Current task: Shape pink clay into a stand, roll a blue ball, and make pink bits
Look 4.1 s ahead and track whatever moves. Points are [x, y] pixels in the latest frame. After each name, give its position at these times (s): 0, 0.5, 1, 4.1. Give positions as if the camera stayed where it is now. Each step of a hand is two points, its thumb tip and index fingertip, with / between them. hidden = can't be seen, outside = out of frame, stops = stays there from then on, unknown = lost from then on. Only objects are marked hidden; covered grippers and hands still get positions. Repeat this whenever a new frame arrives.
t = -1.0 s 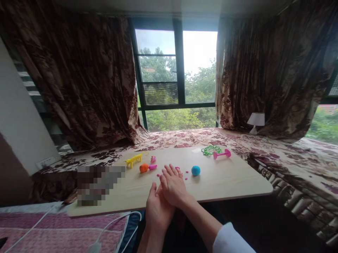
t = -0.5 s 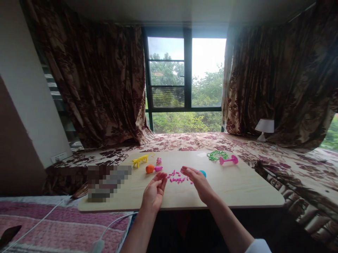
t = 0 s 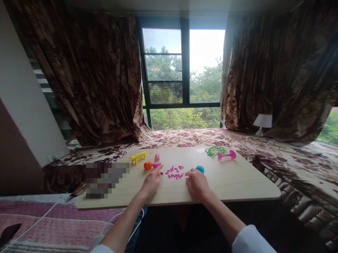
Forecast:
left hand: [160, 176]/[163, 166] [153, 178]/[156, 170] [163, 176]/[164, 172] [165, 177]/[173, 167]
right hand: [188, 178]/[187, 180] [190, 172]/[187, 171] [183, 173]/[181, 174] [161, 186]/[160, 174]

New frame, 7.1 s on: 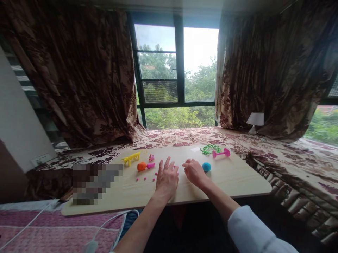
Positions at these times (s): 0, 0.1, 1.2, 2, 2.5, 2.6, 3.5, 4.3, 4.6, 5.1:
left hand: [179, 173]/[183, 168] [180, 172]/[183, 168] [179, 170]/[180, 174] [179, 173]/[179, 169] [172, 170]/[172, 170] [170, 171]/[170, 169] [175, 174]/[173, 171] [174, 177]/[173, 173] [173, 176]/[174, 169] [158, 172]/[167, 163]
right hand: [186, 168]/[183, 168] [186, 169]/[183, 168] [184, 167]/[185, 164] [186, 170]/[184, 174] [182, 173]/[179, 173] [183, 173]/[179, 171] [182, 169]/[179, 173] [182, 174]/[179, 173] [176, 180]/[169, 174] [164, 189]/[164, 172]

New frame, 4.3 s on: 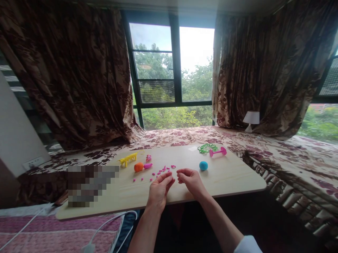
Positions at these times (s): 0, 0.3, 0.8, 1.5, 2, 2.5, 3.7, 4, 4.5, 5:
left hand: [171, 177]/[170, 173] [170, 176]/[171, 169] [154, 172]/[163, 163] [171, 178]/[170, 173] [173, 177]/[172, 175] [174, 196]/[175, 186] [179, 208]/[173, 188] [175, 206]/[168, 186] [170, 205]/[167, 187] [170, 204]/[168, 184]
right hand: [179, 174]/[176, 173] [173, 180]/[166, 174] [161, 189]/[161, 173] [175, 178]/[170, 171] [178, 176]/[175, 176] [189, 193]/[184, 185] [194, 211]/[187, 185] [194, 202]/[189, 180] [193, 202]/[188, 180] [188, 204]/[183, 182]

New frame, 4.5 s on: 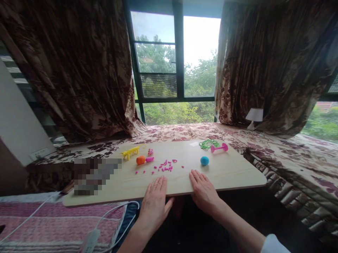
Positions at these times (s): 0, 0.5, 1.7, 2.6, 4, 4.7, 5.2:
left hand: [171, 196]/[168, 178] [171, 195]/[169, 176] [141, 166]/[145, 164] [155, 184]/[158, 180] [171, 192]/[168, 179] [167, 196]/[160, 180] [166, 196]/[160, 180]
right hand: [194, 194]/[189, 173] [188, 195]/[184, 174] [152, 164]/[147, 164] [186, 171]/[184, 174] [183, 190]/[178, 181] [191, 197]/[186, 176] [190, 199]/[185, 178]

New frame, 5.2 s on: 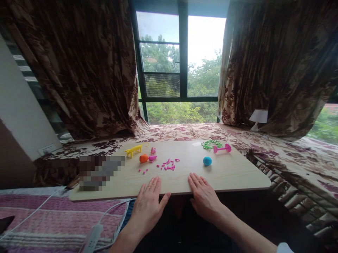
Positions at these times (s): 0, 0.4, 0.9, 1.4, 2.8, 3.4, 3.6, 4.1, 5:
left hand: [169, 194]/[163, 178] [173, 190]/[167, 175] [176, 191]/[171, 176] [172, 187]/[171, 176] [164, 171]/[166, 170] [167, 167]/[169, 168] [168, 168]/[171, 167] [172, 164]/[173, 164] [168, 165]/[169, 158]
right hand: [192, 198]/[188, 177] [188, 194]/[184, 174] [186, 190]/[182, 174] [189, 194]/[181, 174] [181, 167]/[175, 169] [176, 162]/[175, 164] [178, 161]/[174, 162] [175, 160]/[173, 163] [174, 163]/[175, 161]

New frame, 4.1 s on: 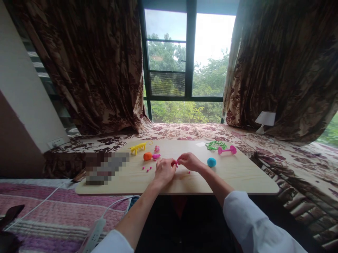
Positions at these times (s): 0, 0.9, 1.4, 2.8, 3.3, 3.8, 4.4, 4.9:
left hand: [176, 164]/[177, 164] [173, 165]/[174, 158] [173, 169]/[176, 168] [186, 191]/[183, 177] [185, 190]/[180, 176] [190, 192]/[181, 176] [188, 197]/[181, 179] [189, 200]/[183, 181]
right hand: [180, 160]/[177, 163] [179, 163]/[179, 161] [181, 161]/[181, 158] [210, 197]/[202, 179] [211, 199]/[202, 180] [210, 198]/[202, 178] [211, 205]/[202, 183] [210, 206]/[200, 185]

